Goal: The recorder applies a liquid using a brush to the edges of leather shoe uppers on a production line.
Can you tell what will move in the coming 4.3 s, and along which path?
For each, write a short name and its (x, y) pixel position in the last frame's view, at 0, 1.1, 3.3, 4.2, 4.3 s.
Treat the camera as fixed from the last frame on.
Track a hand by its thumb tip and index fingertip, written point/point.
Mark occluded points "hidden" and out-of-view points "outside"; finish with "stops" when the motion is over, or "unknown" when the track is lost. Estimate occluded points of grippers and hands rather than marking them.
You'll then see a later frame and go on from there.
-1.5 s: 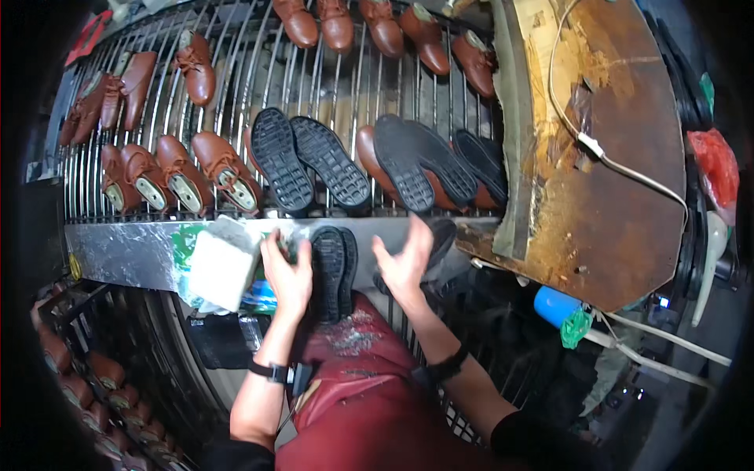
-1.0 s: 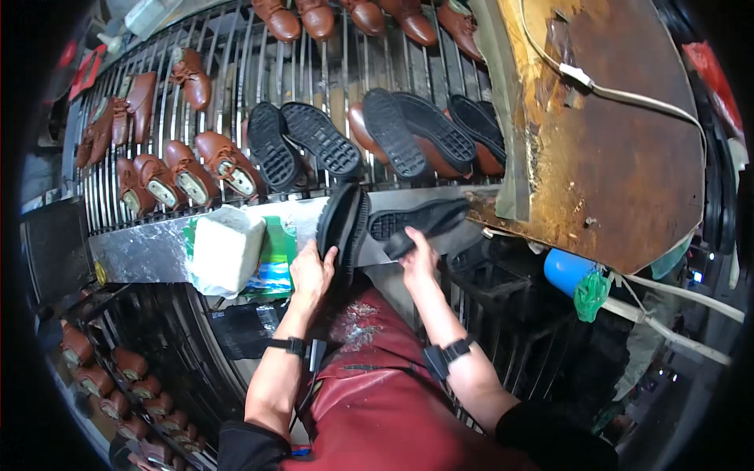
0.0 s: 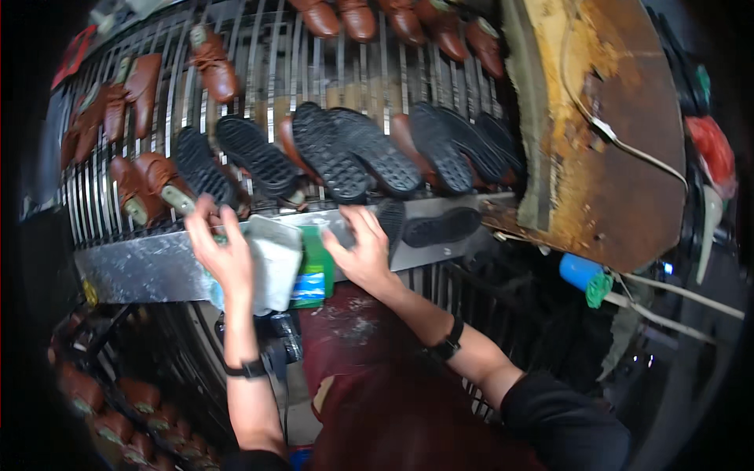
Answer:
black rubber sole: (390, 224) (100, 211) (131, 172) stops
black rubber sole: (442, 226) (196, 182) (169, 196) stops
white-handled brush: hidden hidden (263, 322) (194, 313) (190, 297)
brown leather shoe upper: hidden hidden (171, 345) (186, 335) (186, 335)
left hand: (226, 210)/(213, 200) (102, 220)/(98, 215) (168, 364)/(163, 347) (183, 337)/(177, 335) (183, 337)/(177, 335)
right hand: (328, 234)/(343, 210) (218, 253)/(241, 190) (261, 321)/(263, 323) (191, 314)/(192, 309) (186, 295)/(189, 294)

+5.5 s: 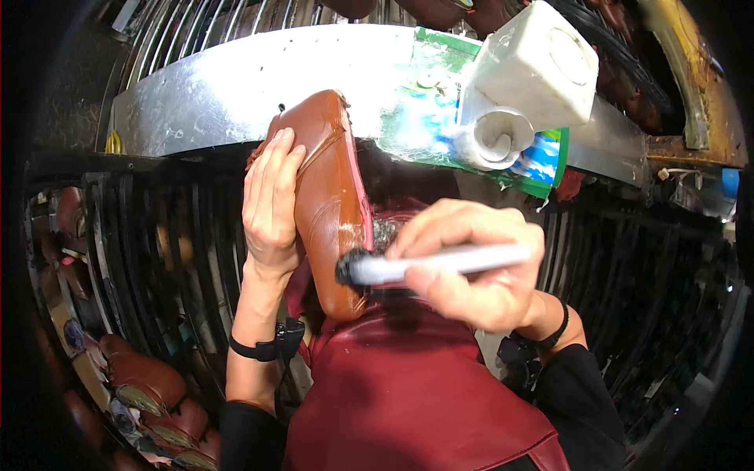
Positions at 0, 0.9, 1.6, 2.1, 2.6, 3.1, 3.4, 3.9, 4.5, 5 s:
white-handled brush: (430, 263) (451, 98) (515, 157) (444, 231) (441, 272) (498, 259) (434, 127) (485, 137) (500, 164) (509, 157)
brown leather shoe upper: (324, 203) (306, 58) (349, 190) (336, 186) (316, 181) (320, 177) (324, 160) outside outside outside
left hand: (304, 180)/(296, 144) (297, 117)/(292, 35) (313, 233)/(304, 172) (291, 201)/(310, 157) (275, 164)/(299, 143) (333, 199)/(314, 155) (261, 143)/(296, 122) outside (120, 314)/(114, 336) (143, 289)/(131, 267)
right hand: (409, 269)/(410, 252) (439, 118)/(433, 89) (539, 148)/(518, 153) (440, 233)/(437, 225) (427, 282)/(432, 262) (488, 280)/(461, 259) (451, 111)/(436, 121) (506, 127)/(489, 142) (520, 155)/(508, 147) (503, 150)/(510, 148)

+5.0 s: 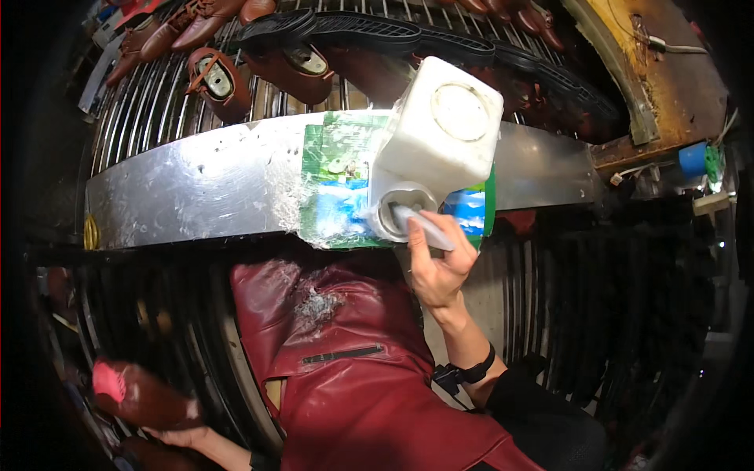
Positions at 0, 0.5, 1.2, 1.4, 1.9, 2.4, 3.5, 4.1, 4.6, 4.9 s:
white-handled brush: (422, 226) (337, 246) (315, 303) (337, 395) (345, 361) (324, 179) (373, 281) (354, 367) (359, 263) (328, 254)
brown leather shoe upper: (141, 394) (253, 281) (251, 282) (255, 283) (257, 274) (225, 170) (285, 285) (263, 279) (258, 274) (227, 228)
left hand: (130, 361)/(118, 342) (252, 286)/(234, 274) (249, 282)/(237, 268) (250, 275)/(235, 258) (255, 258)/(227, 218) (233, 222)/(214, 154) (239, 306)/(249, 267) (224, 271)/(229, 248) (217, 274)/(238, 254) (182, 219)/(190, 205)
right hand: (414, 221)/(422, 217) (354, 231)/(344, 238) (312, 311)/(308, 300) (338, 399)/(325, 382) (336, 372)/(329, 351) (324, 198)/(312, 173) (381, 271)/(374, 280) (343, 378)/(343, 362) (356, 281)/(330, 254) (352, 230)/(336, 242)

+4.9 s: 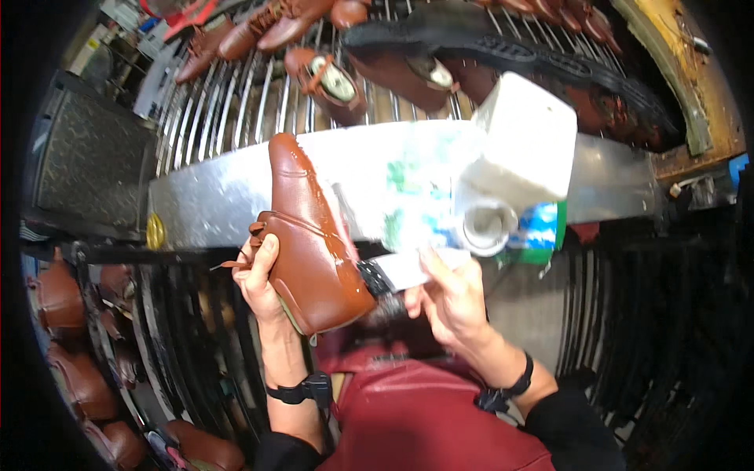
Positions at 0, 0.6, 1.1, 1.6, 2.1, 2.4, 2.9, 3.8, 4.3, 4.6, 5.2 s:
white-handled brush: (410, 268) (478, 232) (491, 261) (501, 248) (493, 247) (434, 276) (371, 193) (407, 334) (422, 332) (415, 213) (502, 242)
brown leather shoe upper: (310, 241) (264, 90) (317, 93) stops
brown leather shoe upper: hidden hidden (209, 466) (217, 442) (239, 356) (342, 292) (333, 297) (344, 296) (332, 252) (308, 187) (361, 281)
left hand: (263, 232)/(270, 218) (282, 81)/(251, 86) (193, 413)/(174, 422) (219, 332)/(200, 324) (286, 299)/(275, 279) (329, 295)/(322, 287) (323, 297)/(318, 291) (331, 285)/(322, 267) (310, 245)/(303, 203) (312, 234)/(295, 171) (332, 313)/(325, 267)
right hand: (434, 246)/(418, 257) (499, 220)/(486, 224) (503, 257)/(499, 246) (491, 243)/(498, 235) (514, 231)/(500, 239) (440, 267)/(432, 265) (363, 196)/(363, 197) (403, 338)/(398, 332) (413, 346)/(397, 321) (411, 235)/(398, 211) (508, 232)/(496, 239)

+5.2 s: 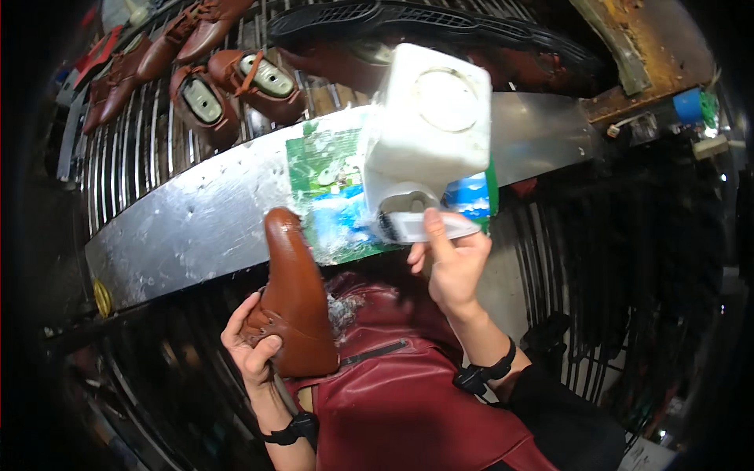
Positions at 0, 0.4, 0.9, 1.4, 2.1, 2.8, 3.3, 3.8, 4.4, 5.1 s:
white-handled brush: (426, 225) (380, 284) (367, 357) (384, 400) (318, 273) (387, 217) (411, 236) (416, 227) (305, 256) (366, 416)
brown leather shoe upper: (295, 297) (297, 315) (273, 321) (259, 327) (213, 272) (190, 131) stops
brown leather shoe upper: hidden hidden hidden hidden hidden hidden outside (210, 406) (268, 317) (271, 321)
left hand: (274, 339)/(255, 292) (274, 353)/(268, 301) (237, 324)/(242, 293) (217, 321)/(236, 299) (173, 268)/(178, 249) (161, 149)/(144, 162) outside (211, 400)/(196, 386) (264, 325)/(251, 321) (261, 310)/(240, 304)
right hand: (431, 213)/(420, 222) (389, 276)/(378, 280) (360, 374)/(359, 365) (380, 411)/(352, 406) (336, 245)/(323, 260) (407, 199)/(395, 202) (422, 228)/(416, 219) (414, 222)/(412, 222) (291, 255)/(291, 254) (364, 425)/(351, 411)

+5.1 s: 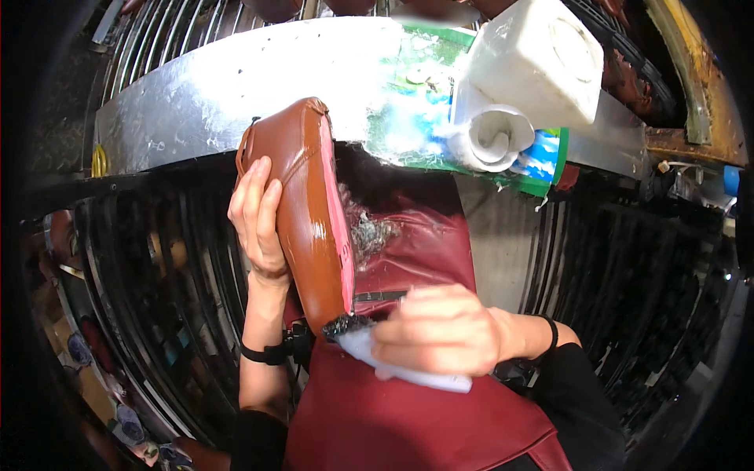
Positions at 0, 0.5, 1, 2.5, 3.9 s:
white-handled brush: (398, 357) (457, 309) (488, 131) (425, 296) (416, 127)
brown leather shoe upper: (303, 212) (316, 203) (287, 109) (326, 209) (311, 168)
left hand: (292, 198)/(274, 178) (305, 179)/(277, 136) (300, 146)/(272, 70) (272, 218)/(290, 180) (244, 164)/(280, 135)
right hand: (391, 369)/(382, 347) (430, 322)/(435, 296) (455, 165)/(443, 91) (411, 298)/(413, 290) (443, 92)/(426, 106)

